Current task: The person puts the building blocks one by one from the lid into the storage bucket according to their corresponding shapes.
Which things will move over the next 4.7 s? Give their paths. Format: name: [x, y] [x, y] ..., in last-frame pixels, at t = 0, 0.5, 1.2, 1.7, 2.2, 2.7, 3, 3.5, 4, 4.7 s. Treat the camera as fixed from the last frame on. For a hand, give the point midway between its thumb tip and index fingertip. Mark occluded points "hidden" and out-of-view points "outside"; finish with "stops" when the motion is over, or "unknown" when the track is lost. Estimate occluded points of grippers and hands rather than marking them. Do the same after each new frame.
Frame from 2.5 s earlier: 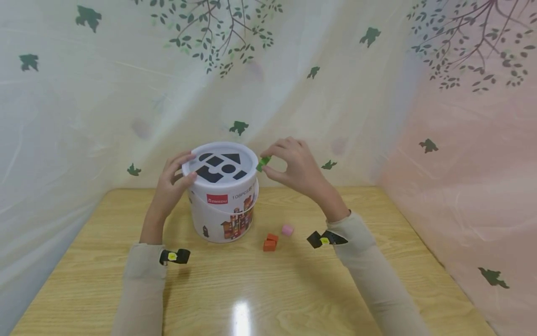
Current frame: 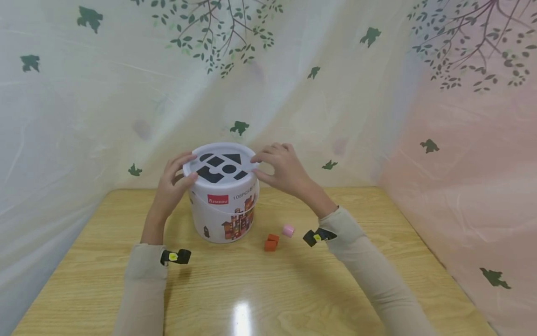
orange rectangular block: [274, 238] [274, 238] [274, 238] [274, 238] [274, 238] [274, 237] [275, 236] [273, 217] [268, 191] [248, 166]
right hand: [254, 167] [270, 179] [271, 220] [272, 235] [273, 240] [275, 240] [277, 238] [275, 217] [270, 192] [251, 166]

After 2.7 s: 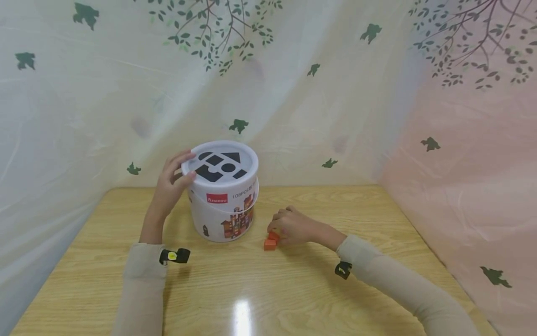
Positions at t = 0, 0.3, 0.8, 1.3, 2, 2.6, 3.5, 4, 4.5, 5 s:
orange rectangular block: [274, 236] [275, 236] [272, 216] [268, 190] [247, 165] [244, 168] hidden hidden hidden hidden
right hand: [275, 238] [276, 237] [275, 216] [270, 191] [250, 165] [245, 171] [244, 169] [246, 170] [258, 172] [274, 193]

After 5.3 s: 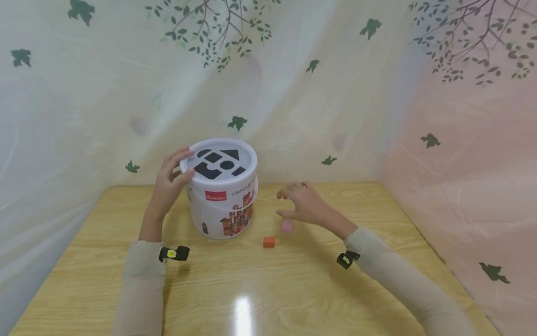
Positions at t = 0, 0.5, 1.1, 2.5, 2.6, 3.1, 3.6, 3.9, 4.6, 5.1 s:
pink half-round block: [287, 227] [287, 227] [287, 227] [286, 227] [286, 227] [284, 227] [282, 230] [281, 229] [281, 229] [280, 187]
right hand: [279, 205] [283, 218] [286, 225] [286, 228] [285, 228] [285, 228] [283, 230] [283, 231] [281, 228] [279, 186]

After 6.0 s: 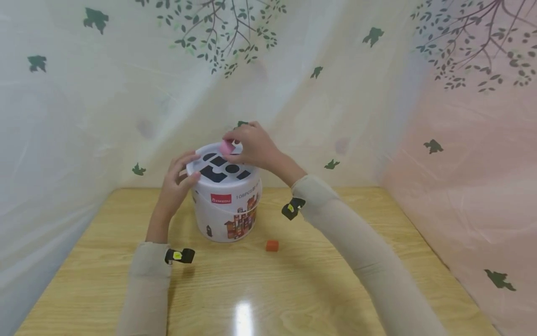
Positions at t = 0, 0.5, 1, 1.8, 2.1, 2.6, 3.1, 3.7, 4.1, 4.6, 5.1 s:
pink half-round block: [226, 148] [214, 152] [210, 155] [207, 155] [206, 155] [206, 155] hidden hidden hidden hidden hidden
right hand: [225, 148] [212, 154] [209, 156] [204, 155] [203, 154] [201, 155] [202, 154] [207, 152] [224, 153] [254, 166] [271, 187]

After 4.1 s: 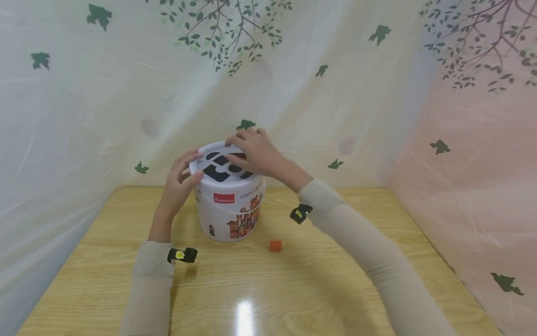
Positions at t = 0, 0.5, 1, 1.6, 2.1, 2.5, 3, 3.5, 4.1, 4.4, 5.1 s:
orange rectangular block: [275, 245] [275, 245] [275, 245] [275, 245] [275, 245] [274, 245] [275, 245] [272, 245] [272, 244] [272, 243] [274, 214]
right hand: [227, 152] [258, 166] [274, 187] [275, 231] [275, 243] [274, 244] [274, 245] [273, 245] [273, 247] [273, 244] [275, 216]

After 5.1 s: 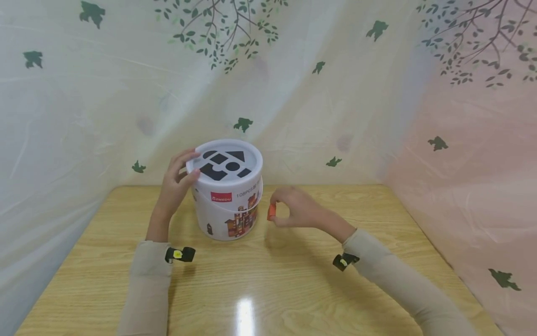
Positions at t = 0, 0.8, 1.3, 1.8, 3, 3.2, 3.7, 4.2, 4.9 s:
orange rectangular block: [272, 212] [268, 174] [255, 163] [250, 162] [248, 167] [247, 167] hidden hidden hidden
right hand: [273, 214] [269, 177] [257, 165] [250, 167] [249, 171] [249, 170] [248, 168] [248, 166] [260, 165]

